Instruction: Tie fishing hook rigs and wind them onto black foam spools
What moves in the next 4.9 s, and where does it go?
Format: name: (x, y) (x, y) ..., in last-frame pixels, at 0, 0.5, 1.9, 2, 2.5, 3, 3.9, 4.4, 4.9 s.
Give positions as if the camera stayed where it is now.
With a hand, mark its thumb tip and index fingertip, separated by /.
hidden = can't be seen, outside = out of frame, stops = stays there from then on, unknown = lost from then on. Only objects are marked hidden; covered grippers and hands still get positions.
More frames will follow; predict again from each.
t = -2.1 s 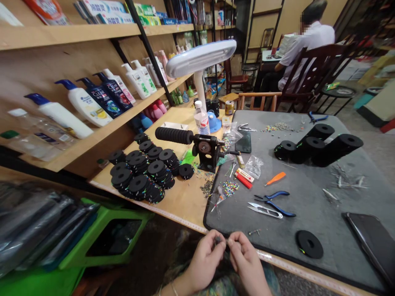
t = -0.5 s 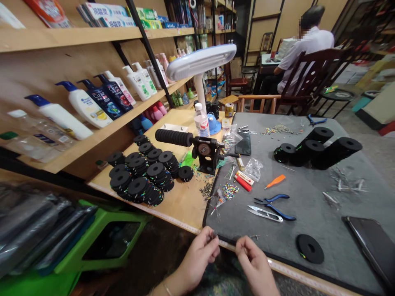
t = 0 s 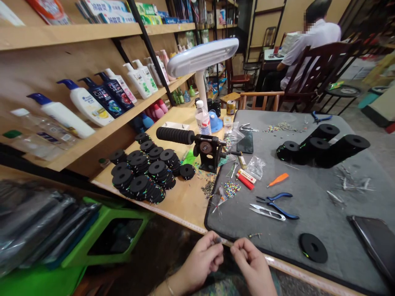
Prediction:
left hand: (224, 243)/(218, 246) (224, 240)/(218, 246) (223, 244)/(222, 248) (224, 245)/(222, 248) (226, 250)/(222, 248) (227, 251)/(222, 249) (226, 244)/(222, 247) stops
right hand: (231, 245)/(234, 255) (227, 250)/(230, 260) (224, 249)/(228, 258) (225, 249)/(228, 258) (224, 245)/(222, 245) (228, 242)/(229, 249) (233, 237)/(231, 245) (232, 239)/(231, 248) (228, 241)/(229, 248)

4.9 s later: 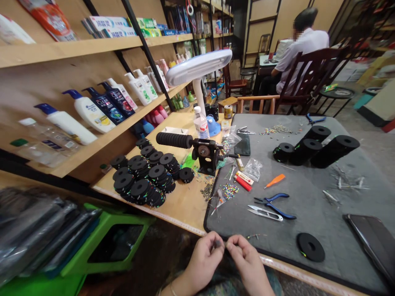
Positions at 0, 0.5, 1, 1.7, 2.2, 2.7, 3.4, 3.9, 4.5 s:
wire threader bunch with dark gray tab: (217, 243) (212, 233) (195, 215) (184, 207) stops
wire threader bunch with light gray tab and red stoppers: (219, 203) (219, 203) (219, 203) (219, 203) (219, 203) (219, 203) (219, 203) (214, 186) (212, 191)
left hand: (226, 248)/(222, 250) (220, 235)/(216, 241) (199, 216)/(199, 218) (211, 231)/(212, 225) (226, 235)/(224, 243) (225, 237)/(225, 248) (215, 194)/(220, 190) (208, 188)/(214, 185) (213, 194)/(211, 196)
right hand: (226, 242)/(228, 250) (225, 248)/(228, 256) (232, 243)/(235, 252) (228, 242)/(230, 253) (225, 244)/(226, 253) (224, 247)/(221, 233) (240, 235)/(240, 243) (235, 235)/(234, 244) (235, 232)/(234, 239)

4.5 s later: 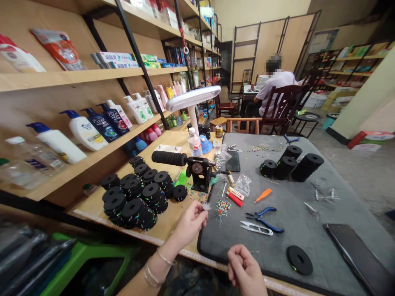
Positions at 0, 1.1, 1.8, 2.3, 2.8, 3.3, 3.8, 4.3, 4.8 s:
wire threader bunch with light gray tab and red stoppers: (206, 207) (206, 274) (207, 278) (209, 276) (208, 271) (205, 272) (206, 275) (208, 278) (209, 278)
left hand: (206, 211)/(204, 213) (216, 275)/(213, 286) (217, 283)/outside (221, 280)/(216, 288) (220, 274)/(215, 283) (216, 274)/(212, 282) (211, 277)/(209, 287) (210, 283)/(209, 290) (209, 284)/(209, 291)
right hand: (229, 249)/(229, 259) (221, 264)/(220, 276) (217, 274)/(216, 282) (216, 274)/(216, 283) (217, 272)/(218, 283) (223, 289)/(221, 267) (226, 289)/(220, 269) (225, 288)/(221, 267) (223, 291)/(219, 270)

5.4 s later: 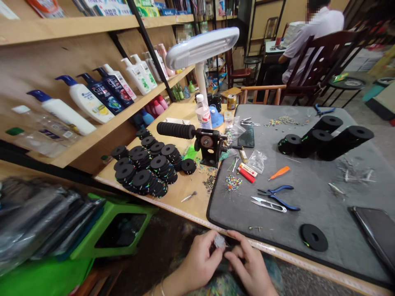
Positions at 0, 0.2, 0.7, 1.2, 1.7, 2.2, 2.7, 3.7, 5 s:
wire threader bunch with light gray tab and red stoppers: (219, 242) (219, 242) (220, 244) (221, 246) (220, 242) (216, 243) (209, 237) (196, 222) (193, 217)
left hand: (222, 245)/(221, 252) (223, 245)/(221, 253) (223, 249)/(221, 255) (222, 250)/(222, 256) (223, 245)/(222, 251) (221, 247)/(224, 249) (219, 243)/(218, 248) (208, 227)/(206, 229) (206, 218)/(202, 223)
right hand: (228, 251)/(226, 233) (225, 251)/(222, 244) (228, 252)/(224, 254) (231, 251)/(226, 256) (234, 247)/(229, 253) (232, 243)/(229, 255) (228, 244)/(225, 254) (250, 224)/(248, 229) (245, 223)/(242, 216)

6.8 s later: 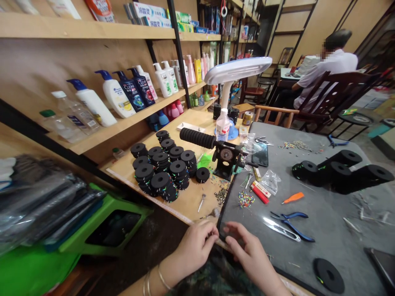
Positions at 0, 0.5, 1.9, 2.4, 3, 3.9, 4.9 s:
left hand: (216, 235)/(218, 241) (213, 232)/(215, 239) (209, 262)/(214, 264) (212, 263)/(214, 261) (218, 274)/(220, 253) (214, 274)/(223, 248) (218, 273)/(223, 248)
right hand: (226, 237)/(222, 229) (220, 237)/(218, 244) (228, 245)/(220, 248) (228, 247)/(219, 248) (234, 251)/(231, 257) (271, 273)/(265, 280) (262, 269)/(256, 271)

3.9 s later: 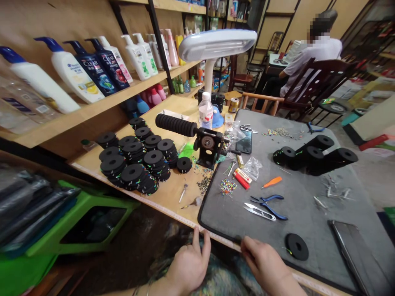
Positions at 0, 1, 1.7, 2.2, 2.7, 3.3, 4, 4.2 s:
left hand: (196, 257)/(206, 233) (200, 256)/(205, 233) (229, 244)/(228, 253) (227, 243)/(226, 252) (229, 243)/(227, 252) (227, 239)/(224, 248) (224, 234)/(221, 243) (225, 233)/(222, 243)
right hand: (248, 250)/(242, 257) (241, 248)/(235, 250) (243, 253)/(240, 253) (247, 252)/(246, 260) (240, 249)/(238, 255) (246, 249)/(246, 259) (249, 249)/(244, 249) (254, 251)/(245, 245)

